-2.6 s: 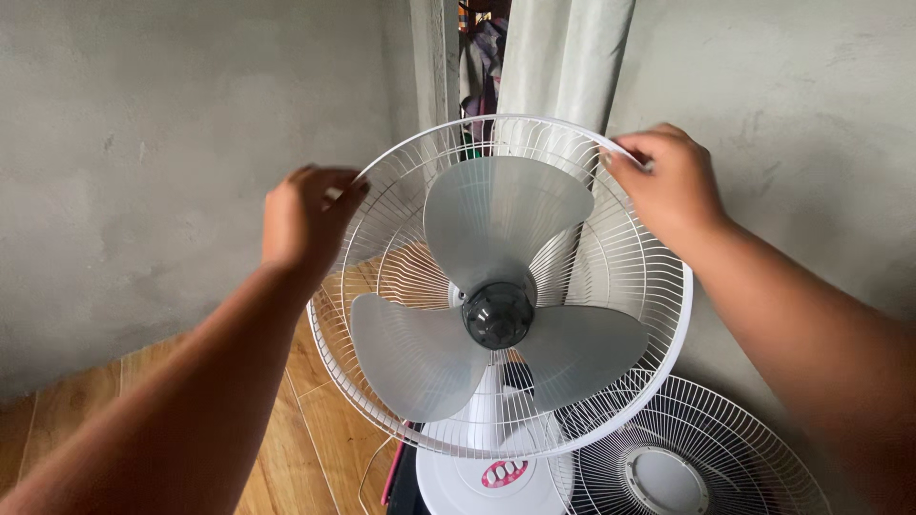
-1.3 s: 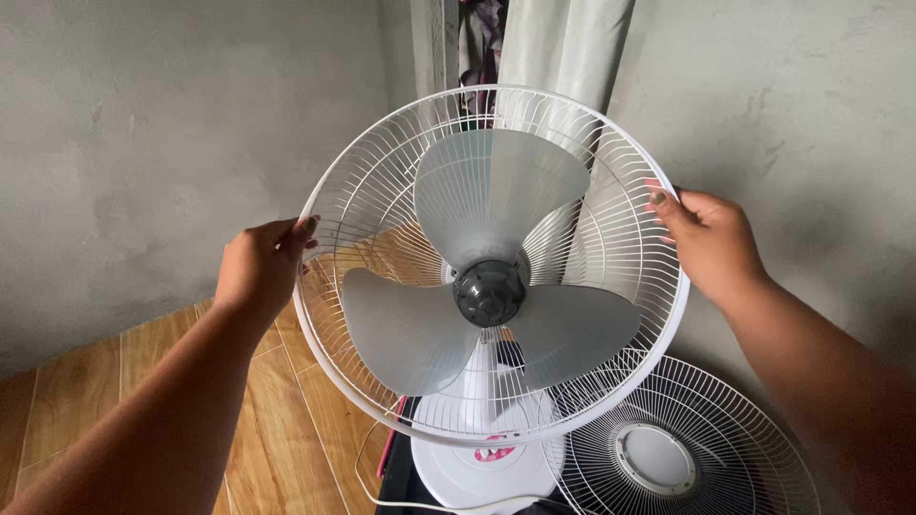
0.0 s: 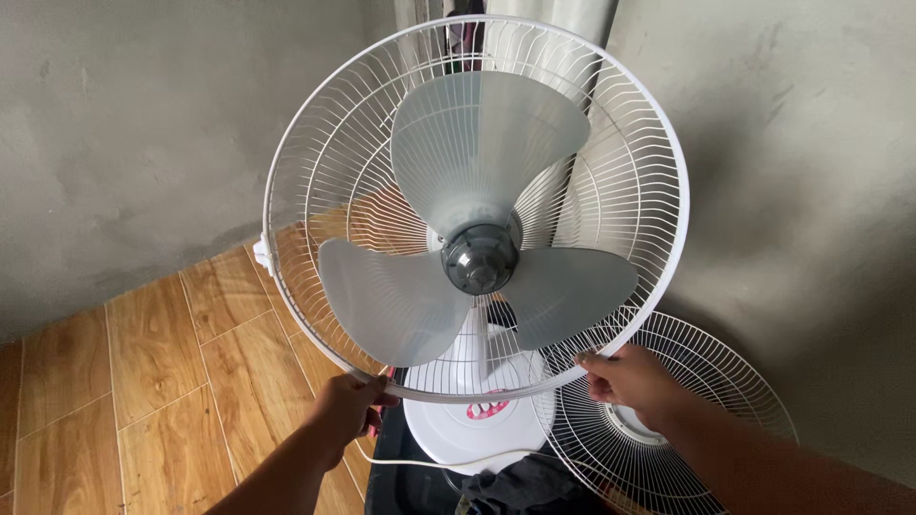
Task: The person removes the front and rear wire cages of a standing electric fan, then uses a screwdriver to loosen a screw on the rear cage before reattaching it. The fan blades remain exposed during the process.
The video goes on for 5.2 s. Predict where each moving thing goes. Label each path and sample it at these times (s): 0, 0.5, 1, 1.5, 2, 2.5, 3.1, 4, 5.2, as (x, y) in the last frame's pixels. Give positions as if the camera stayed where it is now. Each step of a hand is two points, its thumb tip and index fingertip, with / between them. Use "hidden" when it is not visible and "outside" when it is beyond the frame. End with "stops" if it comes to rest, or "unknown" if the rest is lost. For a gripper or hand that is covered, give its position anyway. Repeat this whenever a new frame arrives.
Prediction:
left hand: (381, 379)/(389, 394) (397, 383)/(397, 406) (431, 396)/(433, 403) (427, 398)/(432, 403) (454, 397)/(459, 404) (468, 391)/(473, 397) (463, 390)/(469, 398) (394, 378)/(401, 403) (286, 190)/(275, 177)
right hand: (578, 358)/(584, 375) (579, 361)/(581, 379) (559, 383)/(554, 390) (557, 385)/(552, 392) (559, 378)/(556, 386) (556, 371)/(550, 377) (553, 375)/(550, 385) (614, 330)/(613, 341) (603, 83)/(600, 65)

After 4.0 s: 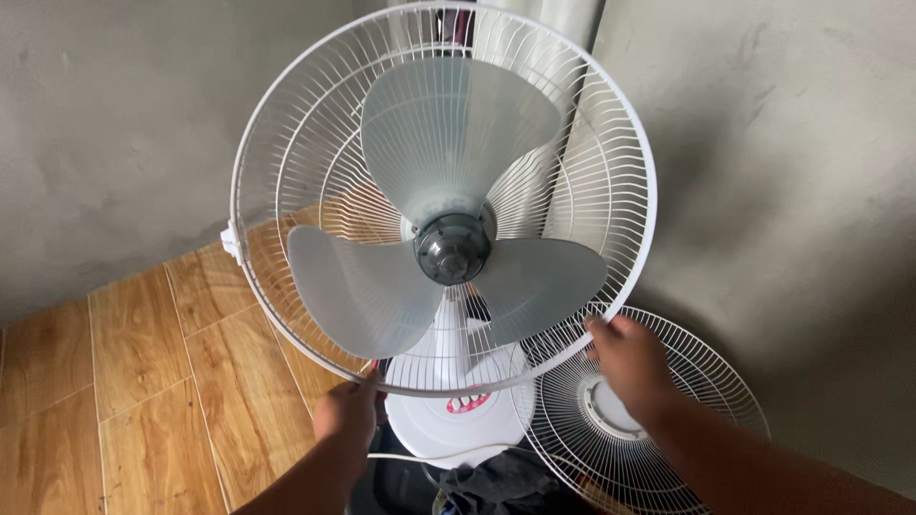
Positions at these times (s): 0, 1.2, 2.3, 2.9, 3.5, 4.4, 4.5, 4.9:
white electric fan with grey blades and rear cage: (451, 239) (455, 251) (455, 251) (457, 259) (459, 246) (454, 255) (454, 251) (462, 230)
left hand: (374, 371)/(380, 396) (260, 179)/(249, 166) (403, 27)/(400, 24) (417, 35)/(413, 32) (410, 17)/(399, 23) (348, 47)/(346, 48) (347, 42)/(349, 46) (491, 82)/(494, 42)
right hand: (592, 326)/(591, 337) (577, 76)/(573, 58) (525, 29)/(521, 18) (524, 40)/(522, 34) (515, 32)/(520, 30) (582, 70)/(579, 52) (588, 79)/(585, 54) (650, 177)/(648, 150)

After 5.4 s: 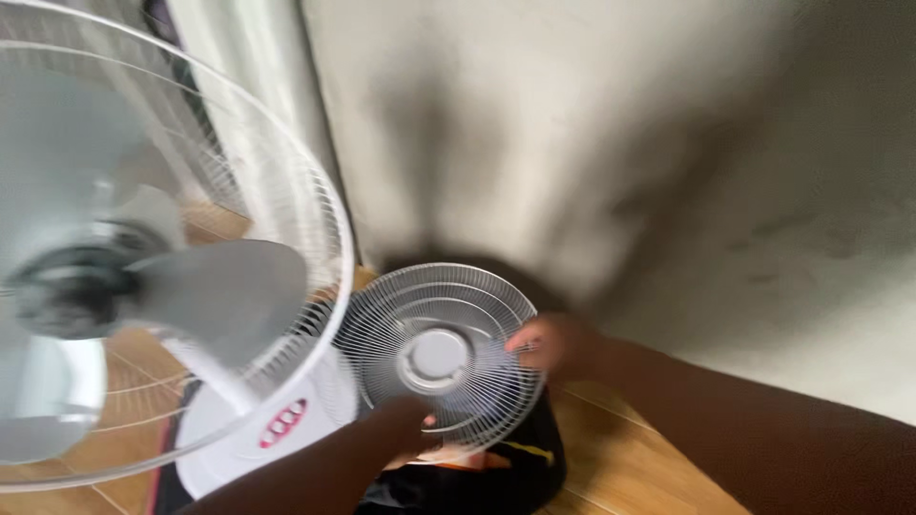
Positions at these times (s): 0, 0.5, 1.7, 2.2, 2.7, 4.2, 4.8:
white wire front cage with Sharp logo: (437, 358) (475, 328) (635, 265) (550, 434) outside (149, 325) (116, 333)
left hand: (443, 446)/(436, 427) (471, 433)/(468, 426) (447, 220)/(461, 238) (410, 208)/(409, 261) outside/(58, 238) outside outside
right hand: (523, 363)/(508, 355) (569, 400)/(547, 387) (767, 119)/(753, 164) (713, 117)/(689, 170) (457, 107)/(453, 156) (405, 98)/(404, 112) (432, 123)/(420, 141)

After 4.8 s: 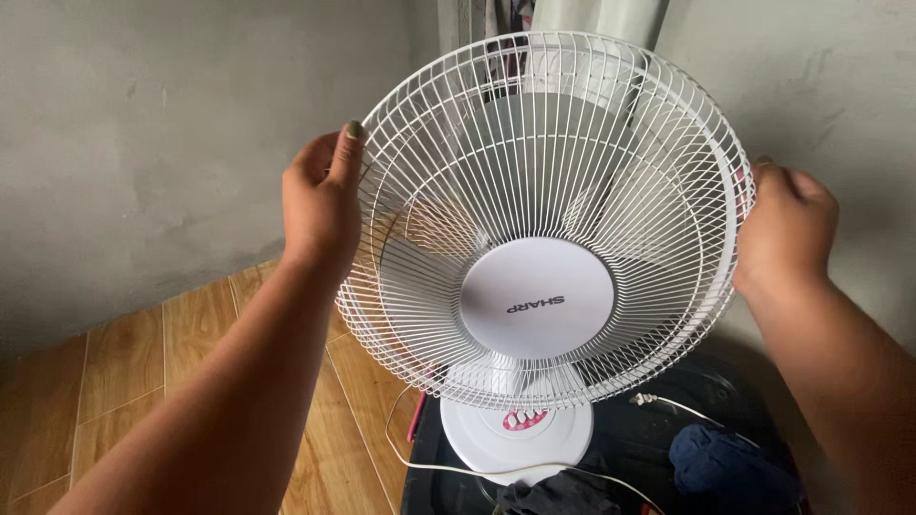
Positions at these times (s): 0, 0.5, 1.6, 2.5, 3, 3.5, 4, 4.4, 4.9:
white wire front cage with Sharp logo: (541, 257) (563, 317) (545, 263) stops
left hand: (354, 127)/(362, 137) (440, 68)/(442, 107) (392, 135)/(367, 146) (369, 343)/(380, 344) (383, 338)/(382, 353) (378, 330)/(373, 334) (377, 329)/(372, 337) (365, 336)/(380, 336) (367, 326)/(414, 342)
right hand: (763, 166)/(739, 180) (715, 84)/(691, 131) (727, 55)/(708, 93) (700, 52)/(704, 94) (689, 52)/(687, 95) (686, 43)/(691, 92) (693, 51)/(681, 89) (688, 57)/(687, 102) (684, 56)/(677, 97)

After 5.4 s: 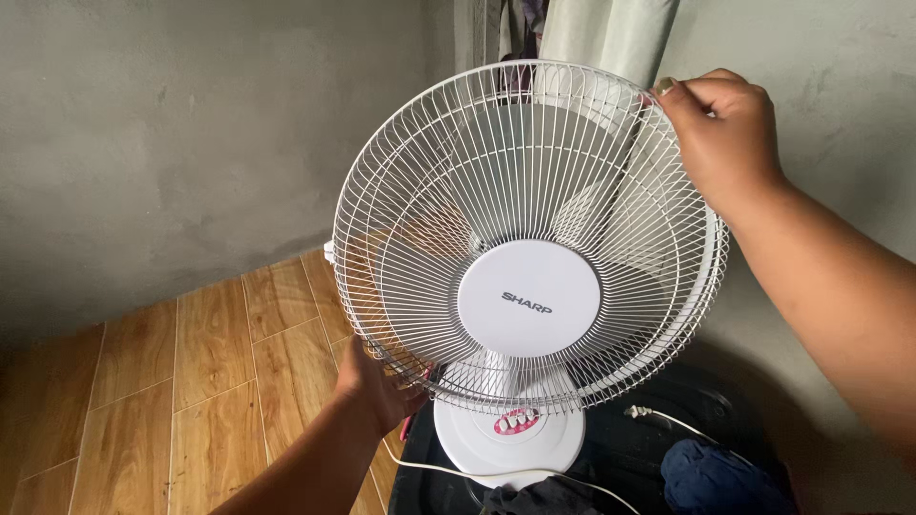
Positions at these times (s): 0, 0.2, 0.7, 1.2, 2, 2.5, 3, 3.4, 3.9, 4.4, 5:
left hand: (362, 327)/(406, 336) (360, 329)/(403, 341) (359, 332)/(402, 341) (365, 328)/(405, 335) (364, 322)/(407, 329) (357, 323)/(403, 338) (305, 230)/(270, 241) (476, 172)/(444, 76) (474, 153)/(454, 79) (467, 165)/(452, 94) (473, 163)/(451, 102)
right hand: (661, 86)/(658, 107) (660, 86)/(650, 90) (656, 91)/(632, 93) (646, 96)/(624, 94) (581, 118)/(601, 65) (576, 130)/(603, 73) (578, 128)/(605, 73) (578, 132)/(606, 74) (577, 131)/(606, 76) stops

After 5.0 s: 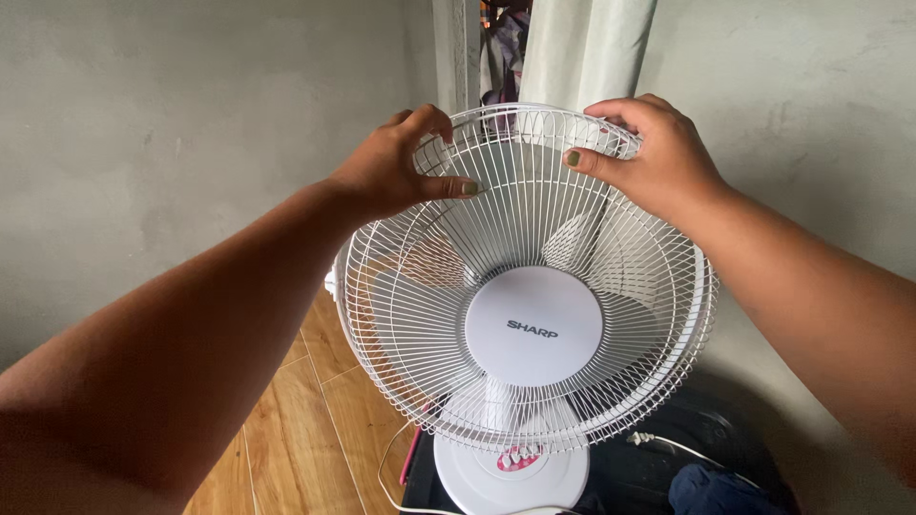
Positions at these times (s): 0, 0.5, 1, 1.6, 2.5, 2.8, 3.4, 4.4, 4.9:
white wire front cage with Sharp logo: (532, 300) (543, 305) (542, 315) (548, 328) (530, 269) (526, 272) (519, 291) (517, 299) (470, 395)
left hand: (471, 195)/(447, 140) (484, 159)/(451, 147) (510, 209)/(465, 160) (527, 225)/(476, 184) (340, 171)/(345, 176) (345, 259)/(335, 246) (369, 286)/(330, 252) (370, 289)/(339, 265) (405, 336)/(380, 285)
right hand: (567, 167)/(591, 116) (576, 170)/(598, 114) (595, 193)/(626, 128) (714, 194)/(675, 221) (730, 183)/(721, 210) (722, 184)/(721, 218) (711, 202)/(692, 218) (719, 223)/(702, 228) (596, 260)/(586, 250)

